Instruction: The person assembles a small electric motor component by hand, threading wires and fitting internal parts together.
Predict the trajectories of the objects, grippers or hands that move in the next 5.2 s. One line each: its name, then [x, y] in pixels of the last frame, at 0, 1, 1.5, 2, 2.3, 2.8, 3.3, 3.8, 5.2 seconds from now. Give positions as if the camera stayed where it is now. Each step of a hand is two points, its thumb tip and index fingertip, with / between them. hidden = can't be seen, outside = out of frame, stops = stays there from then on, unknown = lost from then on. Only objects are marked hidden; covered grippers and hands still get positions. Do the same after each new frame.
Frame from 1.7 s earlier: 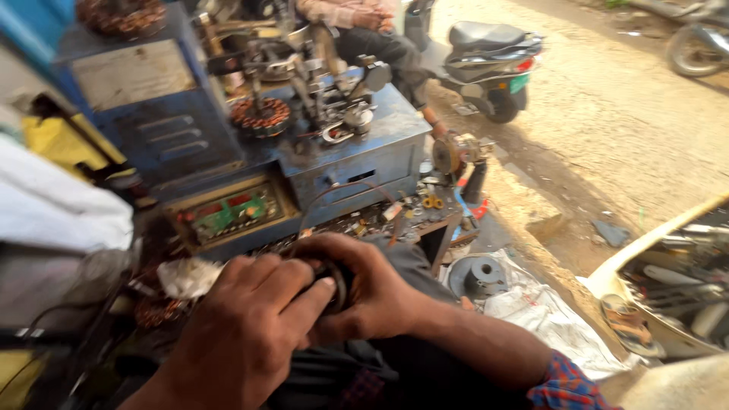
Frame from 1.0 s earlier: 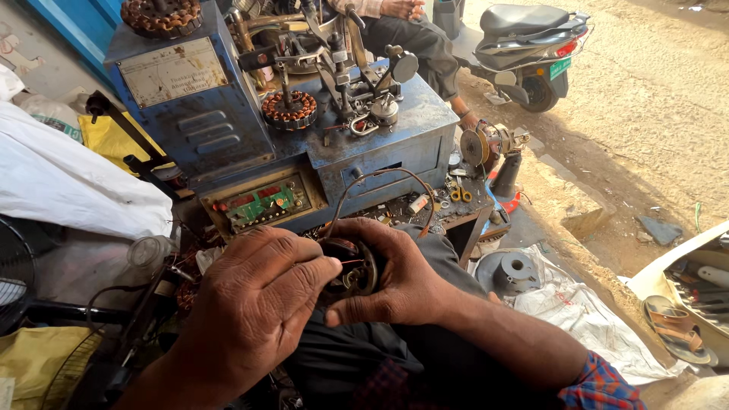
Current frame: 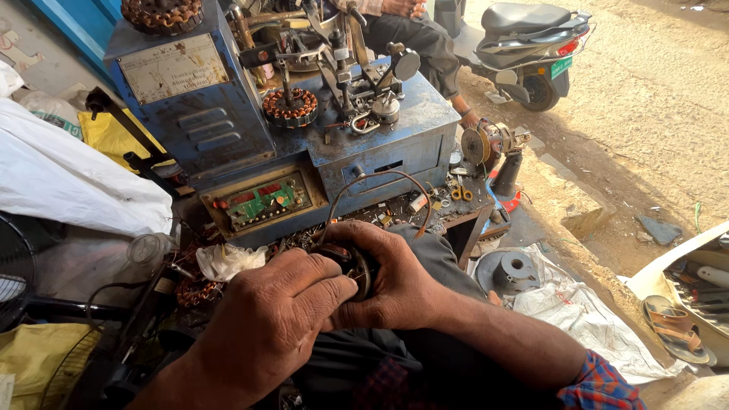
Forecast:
left hand: [331, 311]/[349, 279] [310, 292]/[327, 265] [333, 309]/[347, 276] [334, 313]/[355, 277] [344, 313]/[359, 275] [344, 315]/[366, 267] [344, 312]/[366, 271] [334, 314]/[347, 280] [316, 279]/[316, 267]
right hand: [326, 328]/[319, 242] [320, 329]/[311, 239] [321, 329]/[305, 248] [323, 331]/[306, 248] [319, 327]/[305, 246] [323, 322]/[307, 248] [317, 329]/[302, 248] [320, 339]/[307, 250] [328, 332]/[315, 241]

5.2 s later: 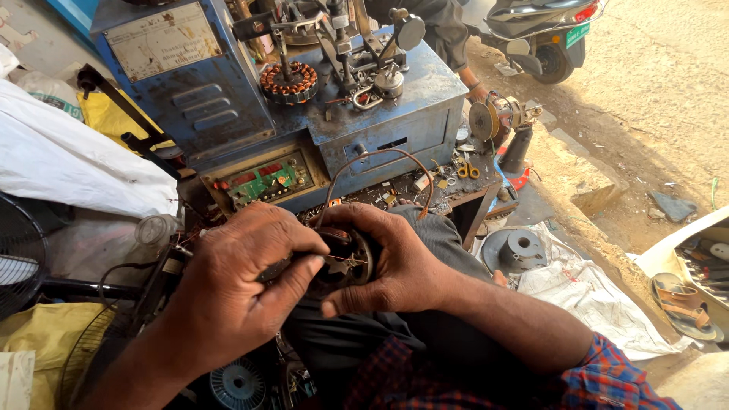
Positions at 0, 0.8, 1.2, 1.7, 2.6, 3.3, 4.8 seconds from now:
left hand: [318, 262]/[317, 250] [335, 292]/[334, 278] [333, 293]/[334, 279] [336, 296]/[339, 276] stops

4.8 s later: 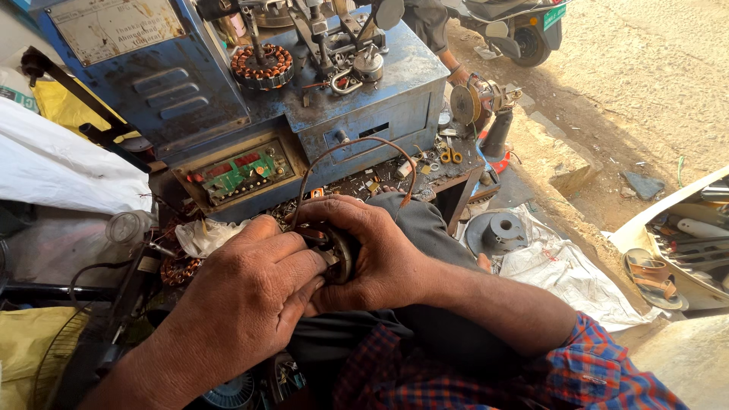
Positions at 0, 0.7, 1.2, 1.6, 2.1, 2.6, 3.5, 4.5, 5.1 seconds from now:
small motor stator with copper windings and lead wires: [326, 252] [329, 250] [332, 246] [335, 246] [329, 247] [337, 245] [347, 240] [279, 255] [280, 245]
left hand: [315, 296]/[317, 276] [310, 282]/[311, 263] [320, 274]/[317, 246] [334, 293]/[343, 260] [369, 332]/[375, 310] [331, 294]/[341, 260] [330, 283]/[350, 239] [320, 294]/[248, 167] [319, 281]/[236, 167]
right hand: [307, 311]/[295, 219] [315, 311]/[304, 216] [318, 310]/[301, 215] [321, 302]/[302, 218] [317, 294]/[302, 221] [318, 308]/[306, 218] [323, 291]/[310, 208] [286, 348]/[255, 193] [333, 168]/[250, 204]

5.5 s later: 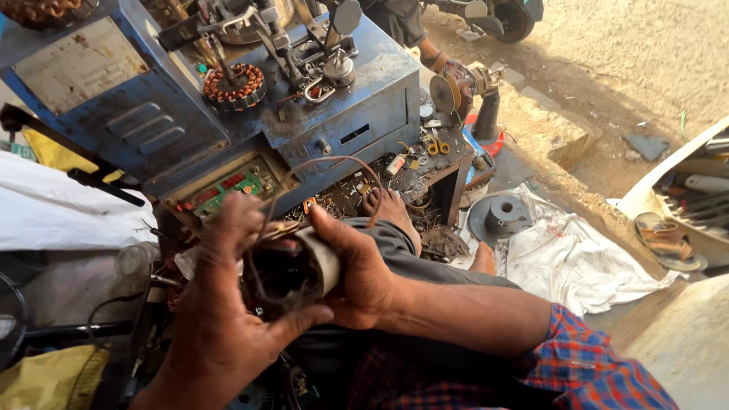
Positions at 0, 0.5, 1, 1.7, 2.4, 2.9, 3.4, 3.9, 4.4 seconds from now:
small motor stator with copper windings and lead wires: [292, 269] [326, 277] [339, 265] [332, 267] [349, 259] [348, 260] [346, 264] stops
left hand: [327, 314]/[237, 198] [342, 326]/[336, 299] [337, 348]/[350, 316] [317, 316]/[319, 294] [306, 314]/[303, 294] [313, 320]/[304, 297] [322, 324]/[322, 299] [332, 338]/[335, 305] [319, 341]/[325, 303]
right hand: [315, 203]/[272, 245] [359, 225]/[280, 236] [382, 203]/[305, 213] [379, 202]/[296, 212] [395, 188]/[306, 210] [396, 191]/[309, 211] [395, 202]/[308, 211] [392, 206]/[310, 209] [386, 210]/[307, 211]

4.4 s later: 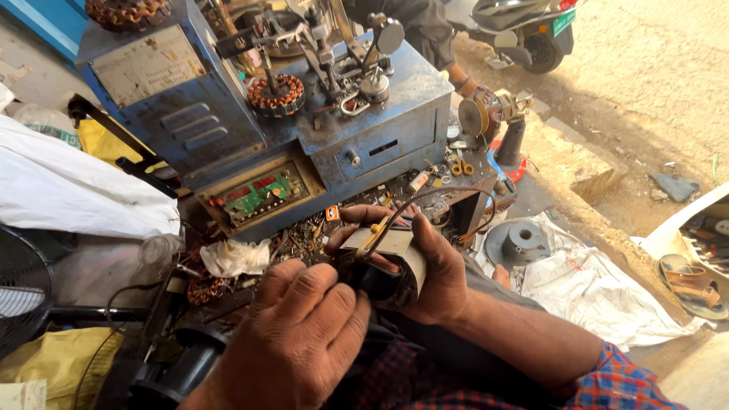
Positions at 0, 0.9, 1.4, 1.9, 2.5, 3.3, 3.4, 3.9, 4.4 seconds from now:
small motor stator with copper windings and lead wires: [382, 265] [380, 264] [382, 264] [383, 262] [381, 263] [387, 261] [385, 264] [396, 257] [390, 261]
left hand: [354, 335]/[363, 300] [334, 304]/[335, 285] [353, 320]/[352, 308] [355, 332]/[371, 296] [354, 331]/[375, 290] [376, 341]/[392, 295] [382, 353]/[399, 301] [387, 379]/[401, 316] [353, 379]/[369, 305]
right hand: [427, 215]/[347, 211] [428, 212]/[349, 209] [433, 211]/[352, 210] [434, 210]/[352, 208] [432, 213]/[351, 208] [438, 206]/[354, 204] [438, 210]/[354, 209] [453, 204]/[367, 202] [443, 205]/[358, 209]

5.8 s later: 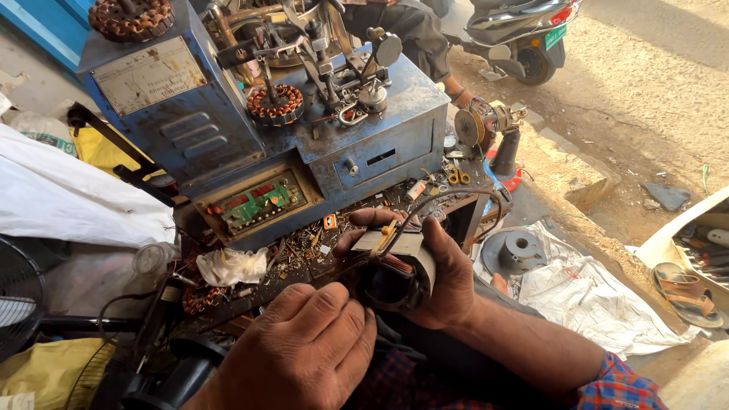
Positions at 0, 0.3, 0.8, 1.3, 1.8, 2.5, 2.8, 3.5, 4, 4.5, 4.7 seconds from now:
small motor stator with copper windings and lead wires: [392, 271] [392, 271] [393, 266] [396, 264] [398, 266] [401, 261] [401, 262] [393, 258] [401, 254] [416, 254] [421, 249]
left hand: [359, 348]/[367, 319] [364, 351]/[369, 323] [314, 301]/[316, 283] [246, 267]/[262, 239] [155, 225]/[142, 207] [124, 294]/[103, 263] [122, 294]/[102, 263] [163, 230]/[153, 206] [310, 349]/[330, 304] [320, 331]/[330, 317] [313, 337]/[338, 298]
right hand: [440, 217]/[356, 216] [443, 220]/[358, 217] [444, 211]/[357, 209] [450, 211]/[361, 208] [451, 216]/[361, 210] [452, 208]/[367, 208] [454, 207]/[366, 208] [440, 200]/[378, 201] [454, 200]/[375, 200] [474, 202]/[382, 198] [480, 199]/[389, 194]

